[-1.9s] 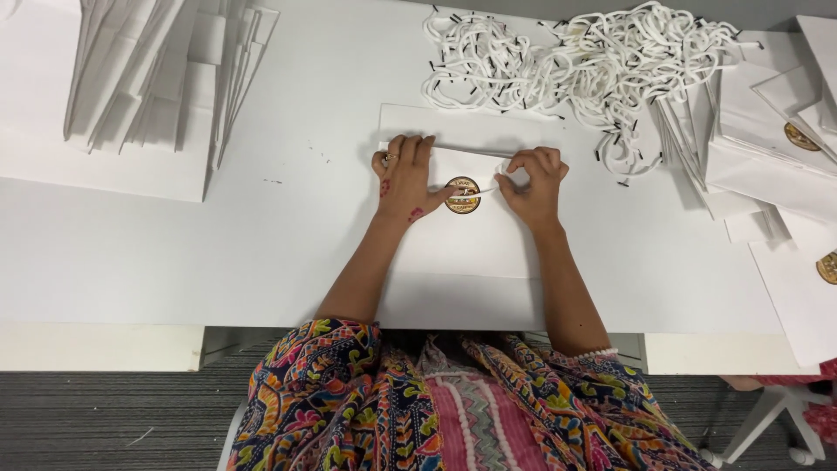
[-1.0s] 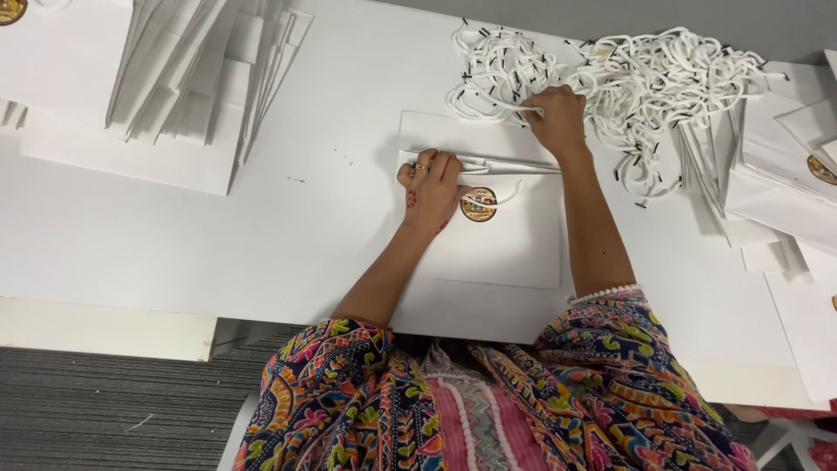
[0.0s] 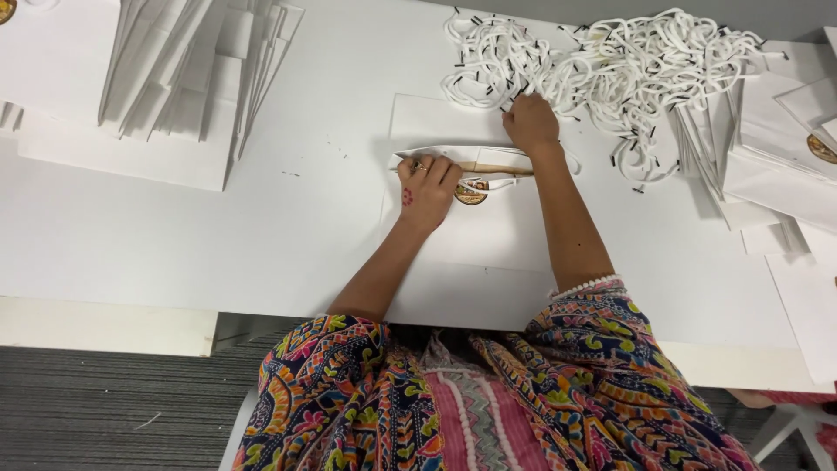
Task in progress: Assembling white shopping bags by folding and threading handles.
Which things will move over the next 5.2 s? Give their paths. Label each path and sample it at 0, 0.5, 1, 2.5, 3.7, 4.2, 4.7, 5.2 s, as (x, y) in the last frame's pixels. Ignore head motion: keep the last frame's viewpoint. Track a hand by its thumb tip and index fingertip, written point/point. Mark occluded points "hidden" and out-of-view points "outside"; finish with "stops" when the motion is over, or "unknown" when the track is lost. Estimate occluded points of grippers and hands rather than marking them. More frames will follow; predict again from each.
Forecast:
white cord handle with black tips: (555, 141) (555, 146) (527, 139) (515, 154) (493, 126) (517, 108) (504, 111) (493, 115)
left hand: (451, 173)/(456, 169) (432, 168)/(428, 160) (430, 169)/(436, 165) (432, 165)/(435, 154) (429, 168)/(434, 165) (471, 193)/(478, 156) (487, 194)/(482, 175) (482, 194)/(480, 181)
right hand: (505, 116)/(517, 118) (508, 117)/(514, 117) (474, 125)/(470, 120) (452, 160)/(450, 152) (500, 103)/(499, 108) (543, 106)/(538, 93) (529, 110)/(531, 102) (500, 149)/(512, 146)

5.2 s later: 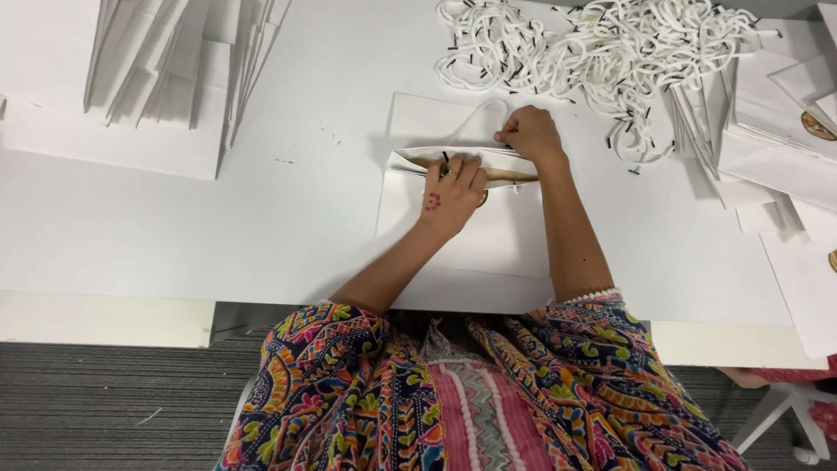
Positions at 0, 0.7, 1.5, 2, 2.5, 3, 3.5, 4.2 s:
white cord handle with black tips: (488, 105) (482, 100) (482, 111) (479, 120) (480, 120) (477, 128) stops
left hand: (478, 185)/(475, 172) (478, 181)/(475, 177) (482, 177)/(497, 159) (482, 175)/(484, 167) stops
right hand: (495, 140)/(508, 137) (505, 133)/(512, 127) (517, 134)/(517, 127) (514, 156)/(511, 149) (517, 153)/(514, 152) (512, 156)/(508, 159) (515, 155)/(509, 155) (513, 168)/(510, 156)

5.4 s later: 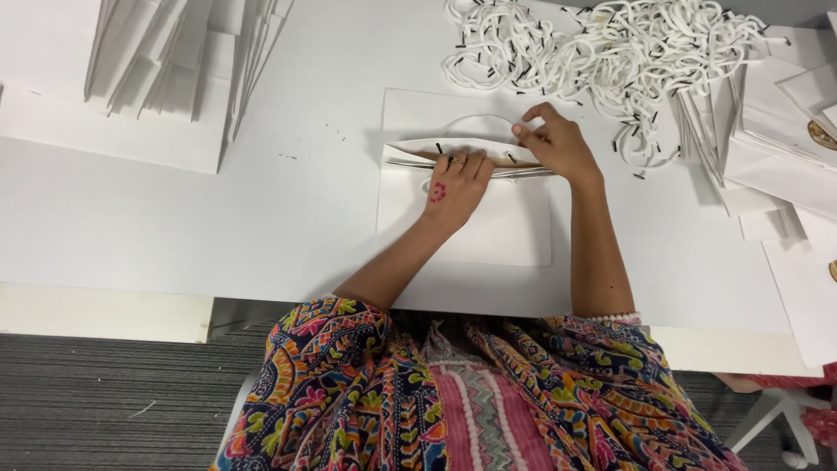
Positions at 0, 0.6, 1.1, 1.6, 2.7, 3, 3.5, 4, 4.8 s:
white paper bag with round logo: (467, 181) (467, 179) (465, 177) (399, 165) (349, 91) (354, 90) (355, 83) stops
white cord handle with black tips: (479, 115) (477, 113) (491, 108) (415, 81) (391, 12) (389, 6) outside stops
pile of white cord handles: (605, 56) (605, 56) (605, 56) (605, 56) (614, 57) (633, 66) (639, 72) stops
white paper bag with round logo: hidden hidden hidden hidden hidden hidden outside outside (643, 84)
left hand: (478, 171)/(483, 165) (478, 173)/(483, 164) (476, 168)/(481, 158) (411, 155)/(432, 118) (438, 148)/(391, 116) (441, 140)/(393, 108) (510, 212)/(498, 172) (512, 234)/(508, 201) (465, 148)/(495, 145)
right hand: (517, 130)/(526, 126) (504, 140)/(502, 131) (524, 106)/(529, 97) (457, 160)/(490, 144) (573, 87)/(577, 78) (626, 111)/(631, 92) outside outside (728, 173)/(711, 164)

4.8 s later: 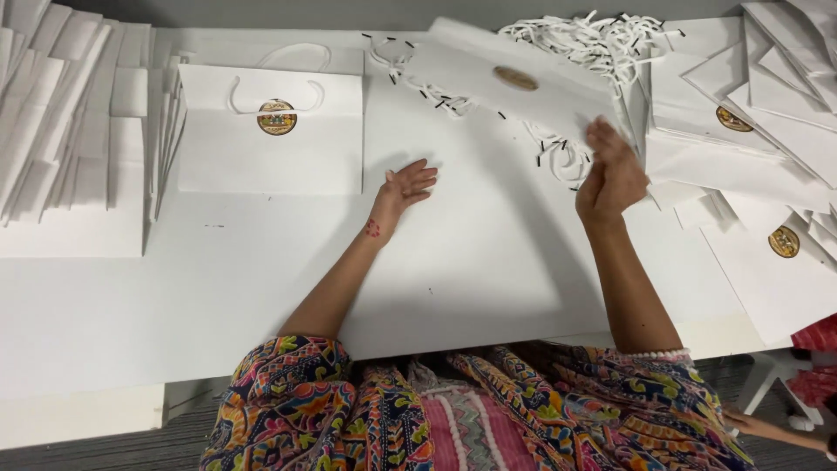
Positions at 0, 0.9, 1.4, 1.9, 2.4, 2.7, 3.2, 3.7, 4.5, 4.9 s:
white paper bag with round logo: (521, 84) (432, 177) (412, 192) (406, 215) (404, 214) (405, 215) (405, 218) (404, 218) (407, 214) (407, 208)
white cord handle with black tips: hidden hidden hidden hidden hidden hidden (430, 102) (524, 68) (434, 219) (387, 244)
left hand: (392, 168)/(424, 161) (373, 210)/(372, 167) (366, 179)/(324, 150) (390, 202)/(375, 175) (390, 202)/(368, 169) (393, 204)/(365, 177) (394, 205)/(365, 177) (393, 205)/(365, 177) (361, 178)/(364, 175) (354, 187)/(360, 167)
right hand: (609, 144)/(595, 139) (485, 198)/(491, 164) (450, 202)/(441, 156) (444, 225)/(432, 174) (434, 148)/(436, 141) (436, 109)/(437, 105) (434, 114)/(438, 107) (527, 31)/(522, 22) (428, 148)/(423, 148) (384, 179)/(384, 178)

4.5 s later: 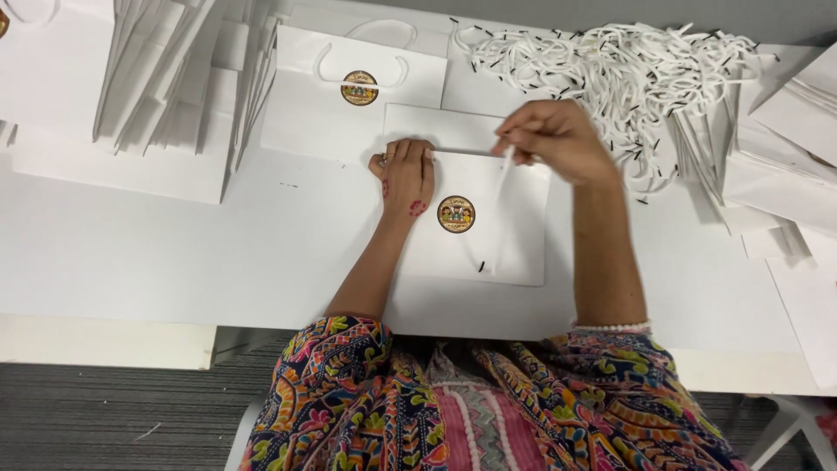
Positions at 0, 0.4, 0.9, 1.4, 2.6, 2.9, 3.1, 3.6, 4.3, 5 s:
white cord handle with black tips: (501, 209) (439, 226) stops
left hand: (427, 154)/(430, 152) (419, 163)/(429, 143) (421, 163)/(430, 145) (425, 164)/(433, 149) (425, 168)/(423, 165) (426, 172)/(423, 169) (425, 170)/(423, 168) (425, 171)/(423, 167) (421, 169)/(421, 162) (424, 163)/(434, 145)
right hand: (511, 134)/(506, 133) (449, 159)/(450, 158) (441, 162)/(446, 162) (442, 166)/(442, 165) (442, 167)/(437, 158) (443, 166)/(439, 157) (441, 167)/(439, 160) (440, 169)/(442, 153) (439, 176)/(446, 175) (457, 167)/(464, 162)

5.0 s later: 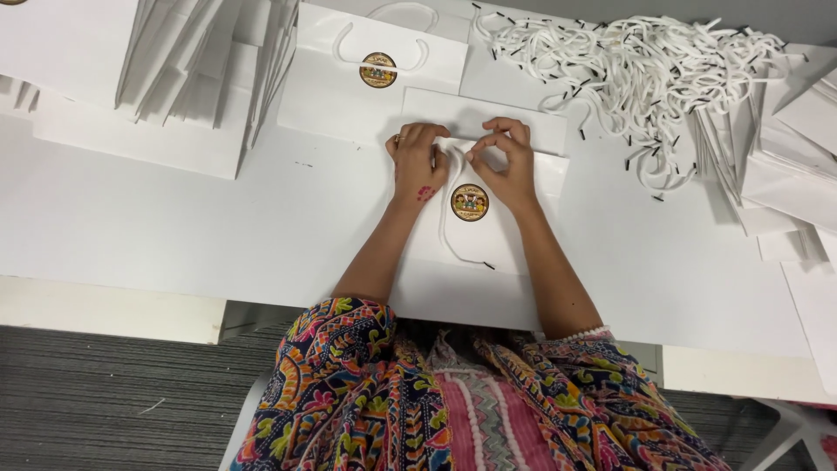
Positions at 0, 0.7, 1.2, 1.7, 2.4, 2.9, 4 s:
white cord handle with black tips: (443, 217) (448, 225) (489, 191) (490, 215) (487, 205) stops
left hand: (436, 155)/(447, 136) (480, 184)/(465, 131) (466, 189)/(487, 140) (464, 189)/(488, 142) (464, 190)/(490, 142) (464, 189)/(490, 150) (480, 178)/(489, 156)
right hand: (469, 160)/(477, 156) (504, 253)/(508, 247) (522, 164)/(523, 157) (526, 175)/(533, 178) (524, 163)/(526, 160) (518, 167)/(521, 166) (507, 169)/(513, 173)

